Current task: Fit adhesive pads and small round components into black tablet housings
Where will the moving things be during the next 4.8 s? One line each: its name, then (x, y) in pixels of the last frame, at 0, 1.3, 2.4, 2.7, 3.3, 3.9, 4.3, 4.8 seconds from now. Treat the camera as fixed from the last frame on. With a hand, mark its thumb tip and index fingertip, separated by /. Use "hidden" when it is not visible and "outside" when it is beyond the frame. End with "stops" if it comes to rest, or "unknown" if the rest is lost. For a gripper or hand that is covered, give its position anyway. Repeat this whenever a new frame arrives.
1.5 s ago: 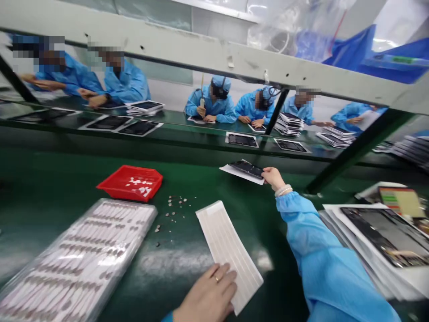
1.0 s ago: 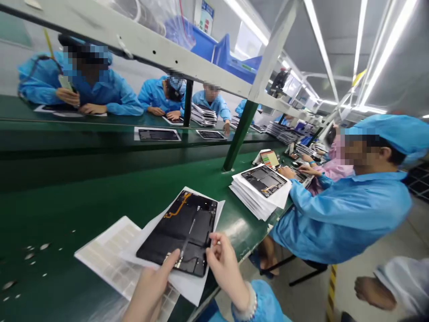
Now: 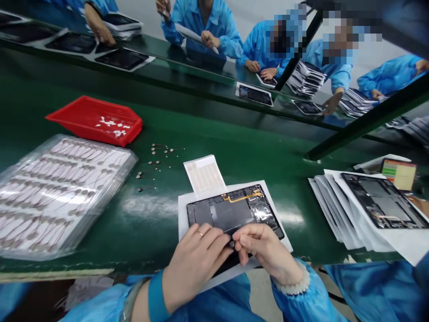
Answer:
black tablet housing on white paper: (233, 224) (228, 222) (229, 232) stops
small beige adhesive pad: hidden hidden hidden hidden hidden hidden (201, 174) (203, 232)
left hand: (229, 246)/(228, 243) (229, 263)/(235, 257) (194, 169)/(193, 165) (196, 168)/(194, 171) (198, 171)/(194, 177) (199, 170)/(194, 178) (199, 173)/(194, 175) (184, 245)/(195, 241)
right hand: (240, 238)/(233, 239) (265, 241)/(265, 245) (215, 174)/(215, 177) (199, 166)/(198, 166) (202, 168)/(202, 170) (204, 169)/(203, 169) (204, 173)/(205, 178) (208, 226)/(209, 235)

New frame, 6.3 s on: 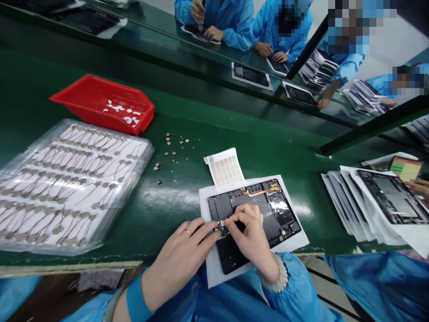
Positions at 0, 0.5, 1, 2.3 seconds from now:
left hand: (210, 240)/(220, 234) (212, 242)/(222, 236) (213, 240)/(222, 235) (218, 234)/(222, 230)
right hand: (228, 220)/(227, 227) (228, 219)/(227, 226) (253, 207)/(251, 199) (248, 210)/(244, 206)

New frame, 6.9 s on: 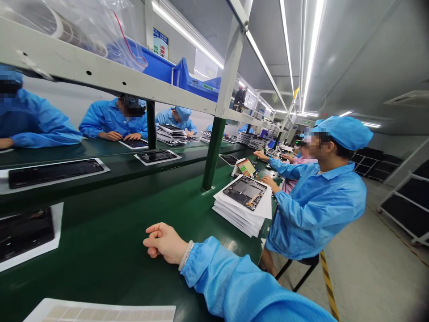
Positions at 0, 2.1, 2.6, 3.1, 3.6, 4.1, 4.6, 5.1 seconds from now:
right hand: (134, 246)/(148, 232) (138, 241)/(150, 232) (143, 241)/(154, 230) (144, 244)/(155, 233) (149, 248)/(156, 233) (154, 242)/(165, 234) unknown

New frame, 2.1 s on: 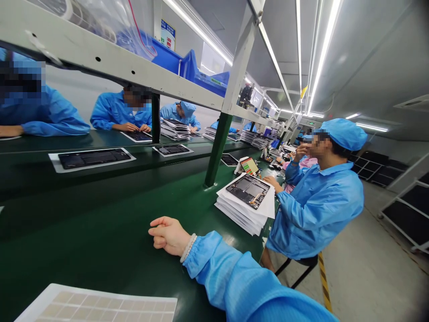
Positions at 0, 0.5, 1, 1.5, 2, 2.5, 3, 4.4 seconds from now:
right hand: (143, 232)/(154, 224) (148, 232)/(158, 222) (148, 235)/(158, 225) (152, 239)/(160, 225) (158, 234)/(169, 227) unknown

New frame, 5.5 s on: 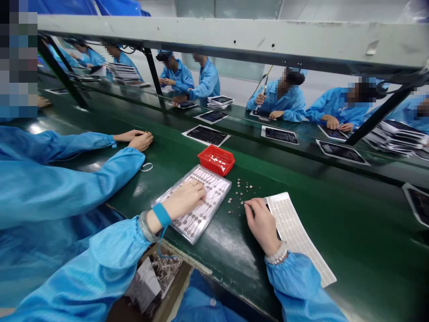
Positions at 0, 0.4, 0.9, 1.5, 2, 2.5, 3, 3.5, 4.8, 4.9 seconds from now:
small round wired component: (204, 197) (210, 203) (230, 216) (230, 216) (230, 223) (230, 223) (229, 216) (229, 217) hidden hidden
left hand: (203, 199)/(203, 201) (209, 202)/(206, 207) (223, 220)/(226, 219) (228, 220)/(228, 222) (219, 152)/(215, 149) (213, 156)/(210, 154) (199, 194)/(198, 193) (204, 204)/(204, 206) (230, 238)/(231, 237) (229, 232)/(232, 229)
right hand: (248, 206)/(244, 205) (229, 216)/(223, 212) (229, 215)/(228, 223) (228, 221)/(230, 226) (236, 224)/(231, 227) (237, 224)/(232, 226) (234, 219)/(233, 221) (235, 220)/(233, 223) (229, 227)/(231, 234) (230, 228)/(231, 232)

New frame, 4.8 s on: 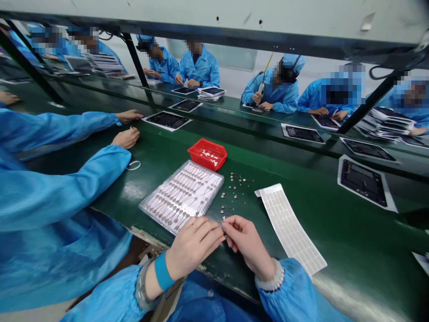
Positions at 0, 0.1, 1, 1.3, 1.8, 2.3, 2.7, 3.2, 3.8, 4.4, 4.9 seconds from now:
small round wired component: (223, 220) (223, 219) (242, 208) (238, 205) (237, 205) hidden hidden hidden hidden hidden hidden
small round wired component: hidden hidden hidden hidden hidden hidden (198, 209) (194, 195) (226, 217) (231, 214) (234, 213)
left hand: (221, 235)/(222, 233) (219, 229)/(223, 225) (209, 149)/(207, 150) (206, 156)/(203, 152) (198, 197)/(199, 199) (206, 198)/(203, 202) (199, 205)/(195, 208) (193, 197)/(191, 204) (219, 222)/(219, 222) (224, 221)/(230, 215) (211, 151)/(209, 153)
right hand: (220, 223)/(223, 230) (221, 224)/(223, 228) (245, 209)/(242, 213) (242, 206)/(240, 209) (244, 208)/(242, 207) (240, 212)/(237, 212) (240, 213)/(236, 214) (230, 216)/(225, 219) (223, 218)/(226, 224) (226, 218)/(226, 223) (232, 216)/(233, 222)

